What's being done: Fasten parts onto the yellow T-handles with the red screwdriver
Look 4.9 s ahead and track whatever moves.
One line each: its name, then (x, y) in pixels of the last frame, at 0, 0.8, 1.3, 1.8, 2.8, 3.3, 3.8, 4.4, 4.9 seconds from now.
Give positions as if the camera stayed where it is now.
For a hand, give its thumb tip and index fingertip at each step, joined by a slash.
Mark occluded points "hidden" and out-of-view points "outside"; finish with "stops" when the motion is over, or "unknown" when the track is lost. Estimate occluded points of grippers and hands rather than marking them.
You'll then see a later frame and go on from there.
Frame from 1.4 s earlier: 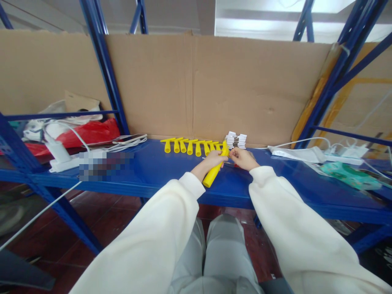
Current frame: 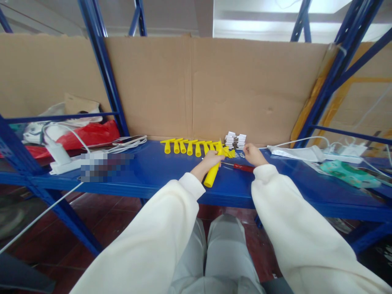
yellow T-handle: (214, 170) (216, 170) (232, 161) (212, 156) (193, 166) stops
red screwdriver: (238, 167) (238, 167) (238, 167) (238, 167) (235, 165) (235, 156) stops
left hand: (223, 159)/(222, 159) (226, 160)/(225, 161) (238, 153)/(240, 152) (219, 147)/(217, 141) (200, 155)/(197, 146) (201, 155)/(197, 146) (201, 156)/(199, 146) stops
right hand: (243, 151)/(240, 152) (242, 155)/(242, 156) (243, 155)/(242, 156) (242, 158)/(236, 159) (235, 169)/(239, 167) (231, 160)/(238, 159) (231, 160)/(236, 158) (238, 158)/(237, 154) (238, 159)/(237, 156)

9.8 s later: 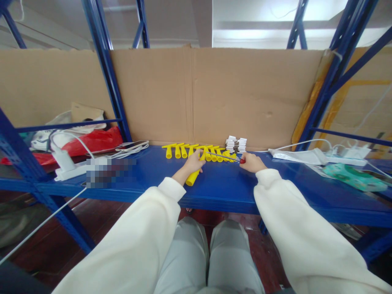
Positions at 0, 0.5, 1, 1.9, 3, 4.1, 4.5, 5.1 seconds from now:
yellow T-handle: (194, 173) (195, 173) (194, 173) (194, 173) (214, 165) (221, 174) stops
red screwdriver: (238, 160) (237, 161) (238, 161) (237, 161) (235, 168) stops
left hand: (204, 162)/(204, 152) (204, 162)/(204, 152) (204, 162)/(205, 152) (204, 162)/(204, 152) (222, 156)/(222, 146) (232, 166)/(232, 155) stops
right hand: (242, 164)/(240, 162) (241, 165)/(240, 164) (242, 165)/(240, 164) (241, 165)/(239, 165) (235, 167)/(229, 161) (234, 156)/(234, 157) (236, 155)/(236, 156) (247, 161)/(245, 162)

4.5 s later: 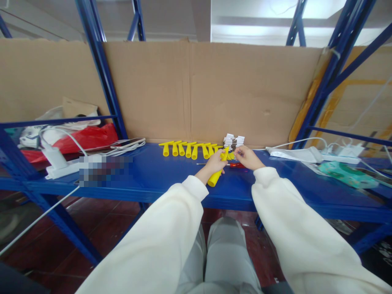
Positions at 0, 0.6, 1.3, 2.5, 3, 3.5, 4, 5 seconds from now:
yellow T-handle: (218, 171) (218, 171) (223, 163) (229, 159) (210, 151) (207, 156) (209, 160) (211, 161)
left hand: (227, 162)/(227, 152) (227, 163)/(227, 152) (231, 152)/(228, 147) (237, 149)/(236, 143) (212, 153)/(220, 141) (211, 156)/(220, 148) (214, 160)/(223, 156) (216, 161)/(228, 157)
right hand: (234, 153)/(234, 154) (245, 159)/(242, 160) (238, 150)/(241, 150) (247, 149)/(246, 147) (238, 154)/(239, 154) (237, 152)/(236, 157) (238, 152)/(236, 158) (229, 158)/(230, 160)

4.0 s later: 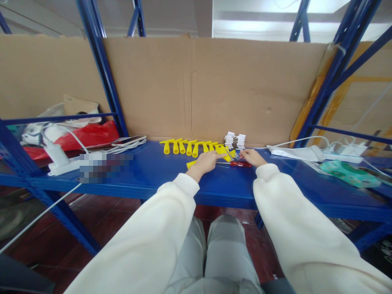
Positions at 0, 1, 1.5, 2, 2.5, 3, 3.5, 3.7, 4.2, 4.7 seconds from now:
small yellow plastic clamp piece: hidden hidden hidden hidden hidden hidden hidden hidden (238, 143) (229, 148)
left hand: (214, 158)/(224, 154) (217, 159)/(229, 155) (214, 158)/(226, 153) (213, 159)/(225, 152) (215, 160)/(228, 154) (218, 163)/(231, 158) (221, 163)/(233, 160) (220, 162)/(232, 158) (215, 159)/(223, 153) (214, 160)/(222, 153)
right hand: (239, 151)/(236, 157) (230, 156)/(231, 158) (229, 157)/(230, 159) (247, 150)/(249, 154) (250, 152)/(252, 153) (235, 157)/(227, 144) (234, 156)/(227, 153) (236, 155)/(229, 152) (237, 150)/(235, 148) (230, 147)/(230, 144)

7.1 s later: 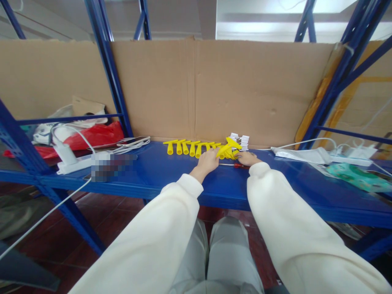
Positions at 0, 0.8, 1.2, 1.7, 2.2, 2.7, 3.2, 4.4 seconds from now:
yellow T-handle: (223, 150) (223, 151) (227, 152) (232, 150) (231, 149) (224, 143) hidden (163, 148)
left hand: (217, 156)/(219, 148) (219, 158)/(220, 149) (221, 157)/(222, 150) (222, 157)/(223, 148) (222, 156)/(221, 147) (212, 151)/(211, 149) unknown
right hand: (238, 158)/(231, 156) (238, 146)/(238, 144) (246, 145)/(246, 144) (257, 142)/(255, 141) (258, 141)/(254, 140) (248, 139)/(247, 137) (238, 142)/(238, 142) (236, 151)/(236, 152)

